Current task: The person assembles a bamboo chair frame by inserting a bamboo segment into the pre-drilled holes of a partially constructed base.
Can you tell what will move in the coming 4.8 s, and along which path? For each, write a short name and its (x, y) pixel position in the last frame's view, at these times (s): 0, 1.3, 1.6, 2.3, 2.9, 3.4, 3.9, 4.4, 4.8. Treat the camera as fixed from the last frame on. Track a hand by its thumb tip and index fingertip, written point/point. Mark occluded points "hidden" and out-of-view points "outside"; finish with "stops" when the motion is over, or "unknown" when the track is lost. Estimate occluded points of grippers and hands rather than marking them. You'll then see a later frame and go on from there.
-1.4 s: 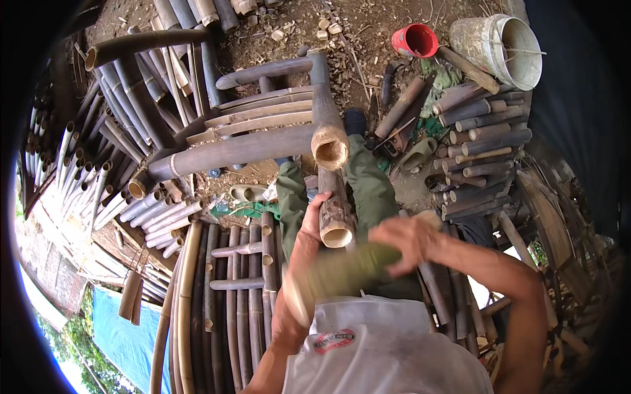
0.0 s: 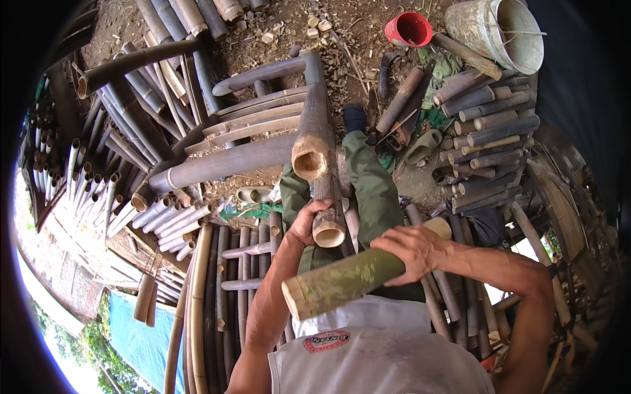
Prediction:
green wooden club mallet: (365, 270) (393, 238) (411, 243) (385, 193) (375, 200) (179, 246) (171, 213) (83, 39) (124, 43)
bamboo chair base with seat slats: (246, 128) (251, 124) (245, 129) (232, 120) (216, 135) (210, 144) (227, 131) (238, 127) (229, 113)
left hand: (328, 201)/(341, 201) (323, 201)/(337, 203) (307, 194)/(281, 169) (299, 146)/(293, 136) (230, 155)/(212, 155) (191, 161)/(196, 153) (197, 152)/(206, 149) (188, 154)/(203, 167) (183, 147)/(198, 167)
right hand: (390, 277)/(375, 241) (410, 258)/(404, 223) (430, 264)/(428, 223) (410, 214)/(402, 161) (387, 255)/(389, 185) (191, 264)/(177, 219) (179, 237)/(179, 192) (86, 72)/(90, 22) (128, 57)/(126, 27)

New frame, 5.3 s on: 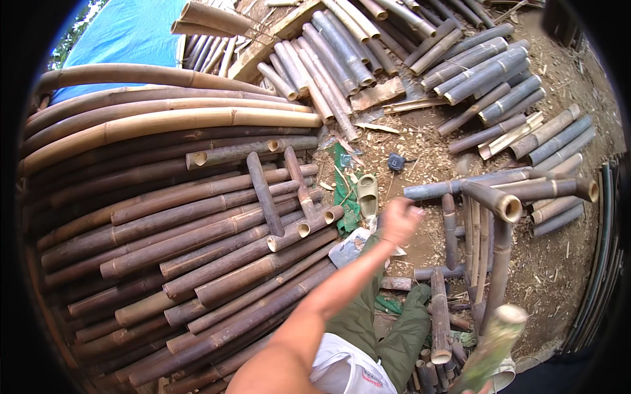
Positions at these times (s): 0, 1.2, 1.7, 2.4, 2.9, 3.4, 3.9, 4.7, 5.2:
green wooden club mallet: (485, 360) (423, 360) (443, 385) (477, 386) (490, 360) (416, 380) (416, 384) (536, 300) (527, 223)
bamboo chair side frame: (279, 189) (342, 194) (486, 253) (500, 296) (505, 288) (487, 271) (490, 275) (497, 281) (529, 297)
left hand: (407, 211)/(397, 203) (330, 155)/(343, 154) (528, 190)/(509, 188) (555, 248)/(514, 235) (527, 245)/(522, 223) (494, 202)/(489, 171) (513, 203)/(510, 149) (579, 179)/(597, 155) (578, 184)/(598, 159)
right hand: (463, 391)/(471, 368) (407, 374)/(418, 361) outside/(443, 372) outside/(482, 379) (500, 367)/(497, 353) (420, 389)/(419, 370) (419, 390)/(415, 377) (524, 313)/(540, 298) (522, 238)/(531, 220)

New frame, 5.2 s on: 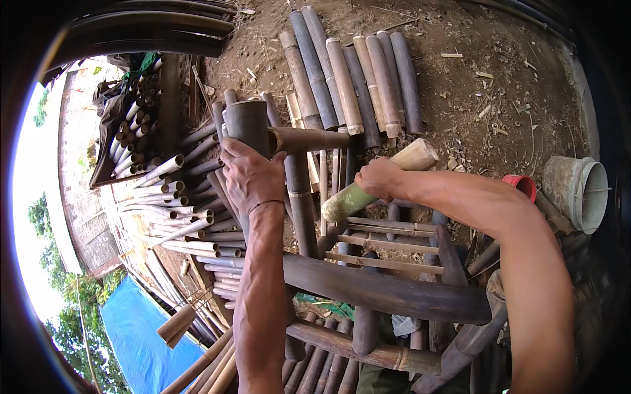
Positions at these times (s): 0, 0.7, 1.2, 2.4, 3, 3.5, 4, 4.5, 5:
green wooden club mallet: (370, 185) (352, 178) (348, 162) (283, 101) (291, 249) (269, 293) (373, 371) (496, 353) (482, 340)
bamboo chair side frame: (365, 310) (365, 312) (366, 313) (376, 303) (380, 305) (396, 287) (378, 286) (374, 299) (393, 309)
left hand: (279, 153)/(227, 141) (279, 150)/(227, 141) (276, 148)/(228, 141) (289, 201)/(257, 188) (302, 303)/(286, 275) (304, 291)/(292, 270) (295, 289)/(266, 275) (437, 367)/(415, 344) (418, 368)/(408, 352)
right hand: (387, 194)/(369, 176) (365, 189)/(361, 174) (360, 186)/(359, 169) (309, 117)/(261, 65) (321, 281)/(288, 217) (288, 310)/(252, 282) outside/(410, 377) (489, 376)/(510, 346) (475, 364)/(492, 332)

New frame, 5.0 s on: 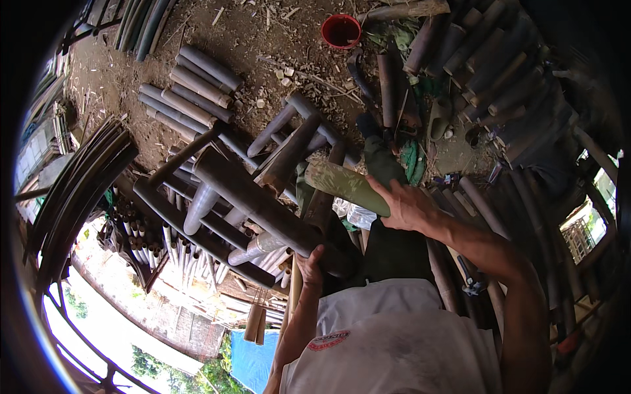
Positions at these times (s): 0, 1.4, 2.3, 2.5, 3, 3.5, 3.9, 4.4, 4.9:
green wooden club mallet: (365, 192) (367, 231) (335, 155) (356, 165) (352, 179) (344, 200) (334, 191) (282, 134) (364, 173)
left hand: (318, 249)/(312, 238) (325, 248)/(315, 239) (278, 207)/(259, 198) (279, 207)/(258, 198) (282, 204)/(258, 198) (283, 202)/(259, 196) (284, 201)/(258, 194) (262, 214)/(254, 205) (256, 217)/(261, 216)
right hand: (391, 220)/(368, 178) (376, 258)/(381, 214) (357, 188)/(349, 141) (375, 178)/(345, 149) (377, 190)/(339, 170) (341, 226)/(354, 183) (347, 216)/(341, 167) (298, 147)/(272, 118) (378, 191)/(356, 156)

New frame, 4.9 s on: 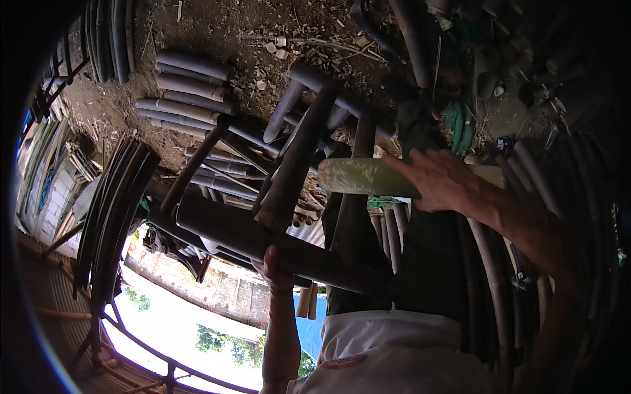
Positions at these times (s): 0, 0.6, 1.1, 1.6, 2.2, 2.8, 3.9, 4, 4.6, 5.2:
green wooden club mallet: (394, 178) (342, 179) (386, 195) (314, 267) (318, 256) (353, 290) (291, 288) (273, 283) (266, 274) (295, 271)
bamboo chair side frame: (246, 244) (235, 242) (242, 253) (264, 233) (269, 225) (280, 206) (254, 238) (260, 217) (264, 208) (258, 222)
left hand: (268, 248)/(276, 241) (284, 244)/(268, 226) (329, 255)/(281, 255) (377, 248)/(361, 236) (380, 238)/(354, 231) (390, 238)/(375, 216) (289, 301)/(293, 277) (272, 295)/(273, 271) (268, 285)/(267, 266) (377, 275)/(342, 248)
right hand: (415, 200)/(381, 156) (341, 187)/(323, 178) (422, 250)/(403, 162) (345, 281)/(299, 259) (344, 262)/(308, 237) (372, 292)/(335, 275) (257, 267)/(251, 252) (265, 231)/(261, 223) (273, 234)/(258, 224) (333, 303)/(285, 272)

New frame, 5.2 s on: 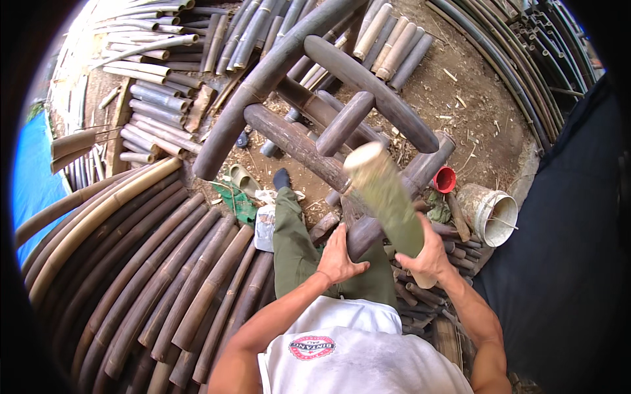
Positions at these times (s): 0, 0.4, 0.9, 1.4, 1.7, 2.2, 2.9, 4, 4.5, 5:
green wooden club mallet: (394, 212) (359, 252) (364, 251) (372, 234) (319, 96) (271, 67) (311, 49) outside (389, 7) (263, 69)
bamboo chair side frame: (343, 125) (335, 127) (336, 131) (340, 125) (347, 129) (357, 119) (337, 128) (342, 137) (347, 135) (355, 125)
left hand: (366, 264)/(343, 222) (351, 254)/(342, 229) (353, 258)/(348, 231) (357, 253)/(344, 223) (275, 106)/(245, 72) (279, 108)/(277, 82) (283, 89)/(273, 66) (298, 76)/(279, 60) (308, 74)/(288, 59) (275, 120)/(258, 106)
right hand: (400, 256)/(412, 212) (371, 278)/(379, 245) (377, 272)/(381, 242) (377, 269)/(389, 232) (321, 137)/(351, 82) (279, 100)/(287, 48) (301, 81)/(339, 43) (387, 16)/outside (388, 23)/outside (276, 102)/(290, 53)

